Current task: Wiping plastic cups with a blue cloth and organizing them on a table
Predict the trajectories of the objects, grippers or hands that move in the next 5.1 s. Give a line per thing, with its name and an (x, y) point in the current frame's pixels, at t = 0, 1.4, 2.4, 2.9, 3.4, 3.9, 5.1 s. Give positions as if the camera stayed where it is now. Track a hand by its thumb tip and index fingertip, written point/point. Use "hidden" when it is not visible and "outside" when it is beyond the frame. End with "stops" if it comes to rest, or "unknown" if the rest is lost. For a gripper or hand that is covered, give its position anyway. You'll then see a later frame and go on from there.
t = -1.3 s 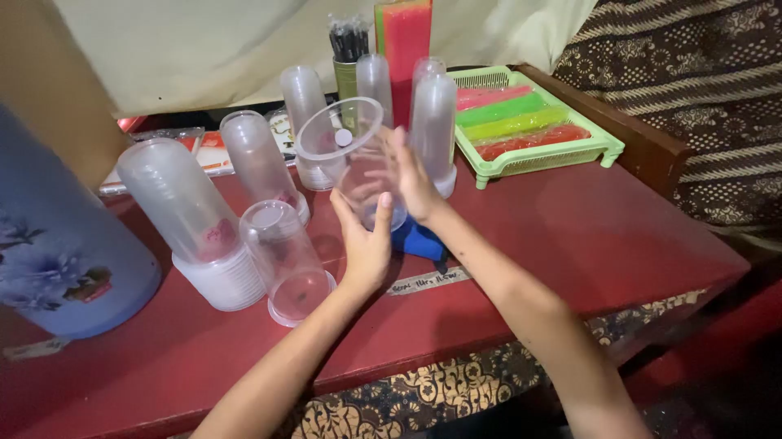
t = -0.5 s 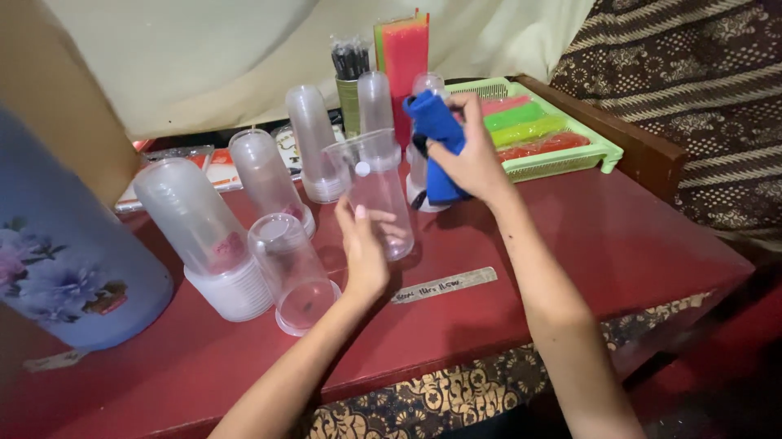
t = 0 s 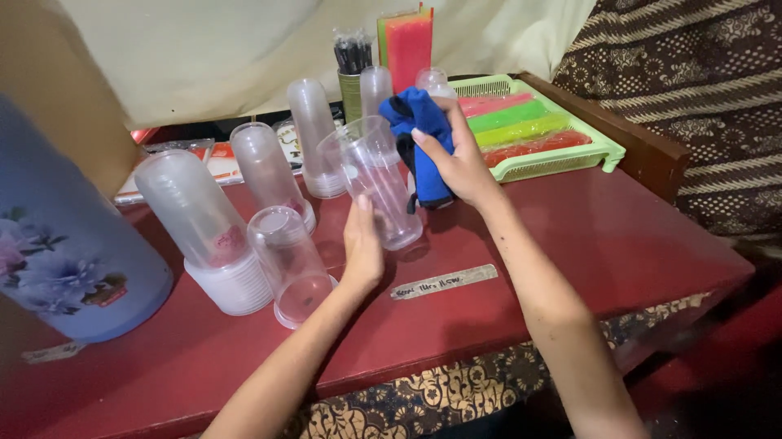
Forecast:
clear plastic cup with pink sticker: (375, 183) (368, 207) (369, 211) (390, 216) (355, 195) (395, 212) (379, 220)
blue cloth: (422, 140) (386, 175) (398, 197) (397, 169) (398, 228) (409, 172) (391, 214)
left hand: (361, 197)/(378, 195) (338, 200)/(356, 198) (338, 194)/(363, 195) (382, 188)/(391, 204) (360, 192)/(359, 202) (376, 193)/(375, 196) (348, 184)/(365, 198)
right hand: (416, 131)/(422, 105) (392, 193)/(364, 160) (405, 217)/(369, 185) (408, 196)/(393, 151) (411, 235)/(376, 231) (424, 189)/(396, 153) (417, 223)/(374, 207)

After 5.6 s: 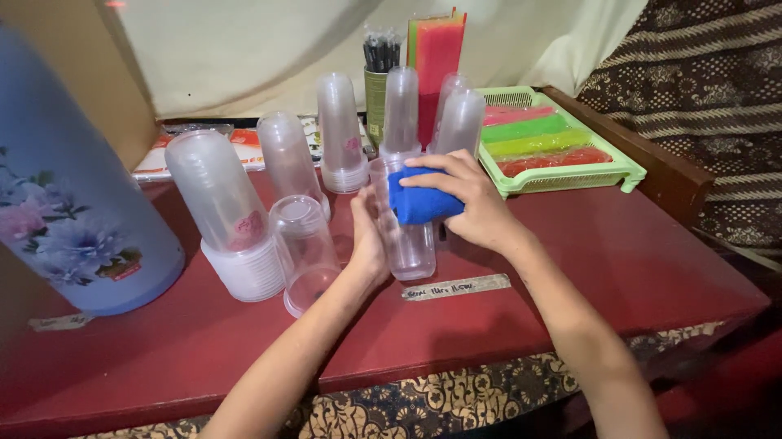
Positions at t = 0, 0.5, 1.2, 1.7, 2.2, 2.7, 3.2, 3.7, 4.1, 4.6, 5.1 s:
clear plastic cup with pink sticker: (403, 224) (403, 221) (379, 195) (404, 217) (416, 179) (411, 155) (409, 137) (416, 140) (398, 137) (385, 151) (357, 176)
blue cloth: (424, 198) (419, 208) (422, 246) (457, 212) (465, 179) (461, 188) (445, 197) (446, 222) (454, 219) (448, 200) (425, 203)
left hand: (361, 182)/(383, 182) (373, 185)/(385, 179) (350, 182)/(360, 189) (418, 188)/(378, 181) (427, 219)/(380, 176) (401, 210)/(430, 169) (428, 208)/(437, 174) (431, 213)/(394, 147) (426, 208)/(387, 147) (410, 195)/(357, 161) (393, 185)/(379, 190)
right hand: (448, 214)/(405, 184) (444, 225)/(399, 197) (436, 253)/(399, 244) (458, 225)/(438, 207) (467, 187)/(453, 149) (448, 144)/(451, 135) (434, 169)/(433, 162) (430, 165)/(427, 166) (428, 180)/(428, 179) (431, 187)/(437, 161) (429, 227)/(401, 192)

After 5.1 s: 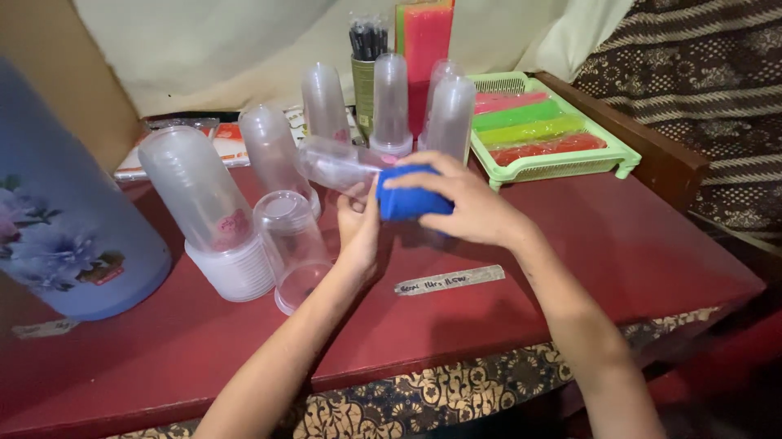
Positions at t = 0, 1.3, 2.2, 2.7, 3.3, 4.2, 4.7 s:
clear plastic cup with pink sticker: (345, 168) (364, 170) (395, 195) (382, 198) (373, 179) (419, 185) (438, 148)
blue cloth: (413, 195) (456, 188) (433, 175) (411, 185) (460, 199) (440, 241) (440, 241)
left hand: (381, 176)/(368, 182) (365, 175)/(376, 183) (403, 227)/(377, 171) (398, 218)/(365, 181) (388, 207)/(342, 171) (398, 202)/(411, 160) (403, 214)/(410, 163)
right hand: (419, 220)/(388, 184) (447, 190)/(437, 154) (434, 197)/(425, 156) (411, 207)/(404, 170) (439, 203)/(436, 167) (432, 159)/(417, 161) (431, 159)/(471, 106)

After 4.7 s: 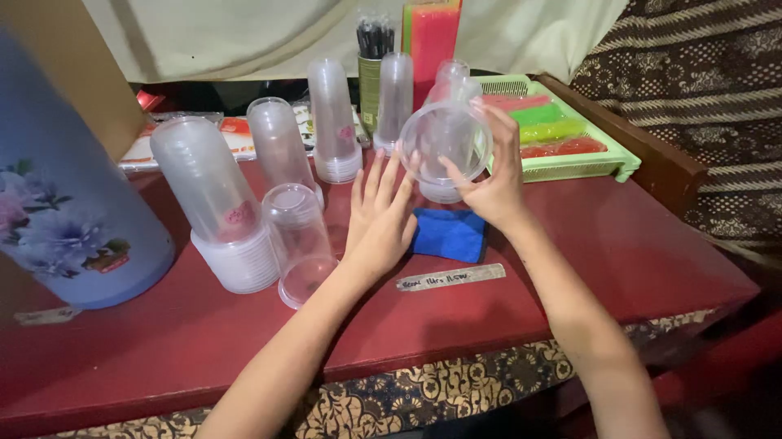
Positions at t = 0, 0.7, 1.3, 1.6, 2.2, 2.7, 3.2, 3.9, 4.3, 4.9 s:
clear plastic cup with pink sticker: (446, 146) (459, 134) (423, 178) (485, 102) (288, 188) (300, 245) stops
stack of clear plastic cups: (452, 137) (452, 137) (452, 137) (452, 137) (452, 137) (447, 134) (473, 124) (440, 151) (458, 172) (425, 156)
clear plastic cup with pink sticker: hidden hidden hidden hidden hidden hidden hidden hidden (524, 94) (542, 80)
left hand: (408, 211)/(418, 161) (444, 227)/(470, 213) (438, 215)/(432, 190) (430, 216)/(422, 201) (428, 236)/(421, 223) (420, 219)/(411, 205) (441, 203)/(365, 151) (420, 183)/(396, 179) (407, 199)/(448, 207) (388, 190)/(414, 190)
right hand: (438, 157)/(480, 106) (504, 126)/(521, 84) (418, 223)/(420, 139) (470, 136)/(483, 103) (320, 194)/(330, 94) (423, 135)/(488, 82) (520, 83)/(495, 90) (469, 99)/(452, 106) (559, 90)/(491, 88) (532, 82)/(579, 63)

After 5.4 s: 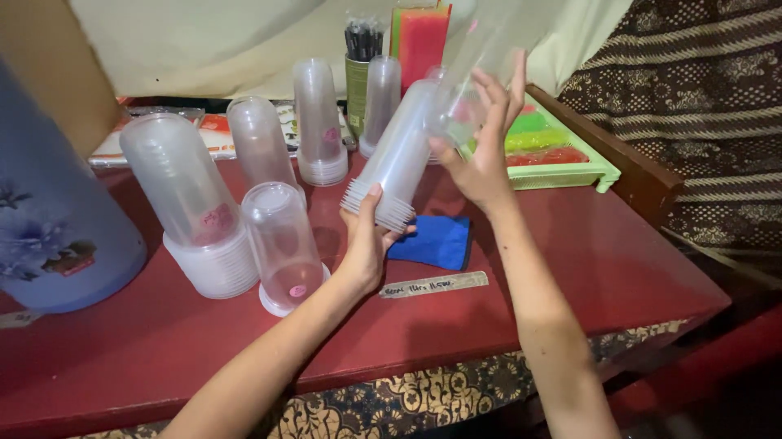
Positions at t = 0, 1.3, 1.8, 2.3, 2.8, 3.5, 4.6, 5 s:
stack of clear plastic cups: (397, 156) (419, 141) (419, 141) (419, 141) (394, 167) (402, 163) (444, 139) (448, 117)
clear plastic cup with pink sticker: (479, 76) (457, 107) (486, 112) (431, 111) (453, 127) (486, 111) (519, 100) (430, 107)
left hand: (375, 189)/(364, 193) (417, 218)/(371, 196) (412, 220)/(378, 193) (408, 216)/(369, 189) (395, 213)/(364, 194) (391, 188)/(352, 175) (426, 175)/(412, 136) (452, 111)/(432, 101)
right hand: (431, 140)/(471, 72) (407, 153)/(468, 110) (429, 142)/(504, 119) (402, 158)/(455, 112) (423, 159)/(473, 121) (451, 142)/(513, 113) (475, 122)/(546, 110) (418, 189)/(479, 121)

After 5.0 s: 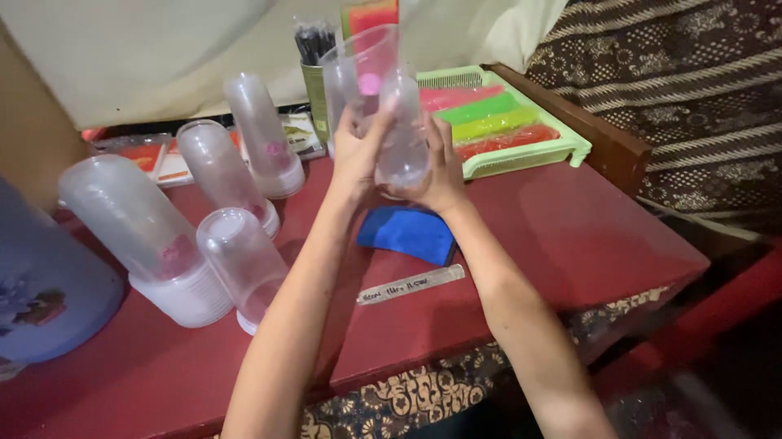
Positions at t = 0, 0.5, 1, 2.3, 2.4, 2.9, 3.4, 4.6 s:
blue cloth: (407, 233) (414, 233) (378, 161) (389, 168) (379, 179) (383, 172) (387, 189) (397, 239)
clear plastic cup with pink sticker: (376, 107) (347, 168) (364, 210) (364, 216) (358, 214) (361, 216) (362, 222) (348, 198)
left hand: (397, 109)/(379, 99) (357, 144)/(324, 151) (349, 179)/(352, 193) (323, 186)/(363, 189) (321, 192)/(353, 188) (322, 187)/(358, 190) (330, 191)/(346, 205) (322, 181)/(323, 194)
right hand: (379, 190)/(427, 115) (395, 242)/(386, 206) (375, 185)/(359, 126) (393, 180)/(367, 147) (381, 194)/(359, 170) (390, 187)/(359, 164) (386, 201)/(355, 176) (386, 255)/(350, 237)

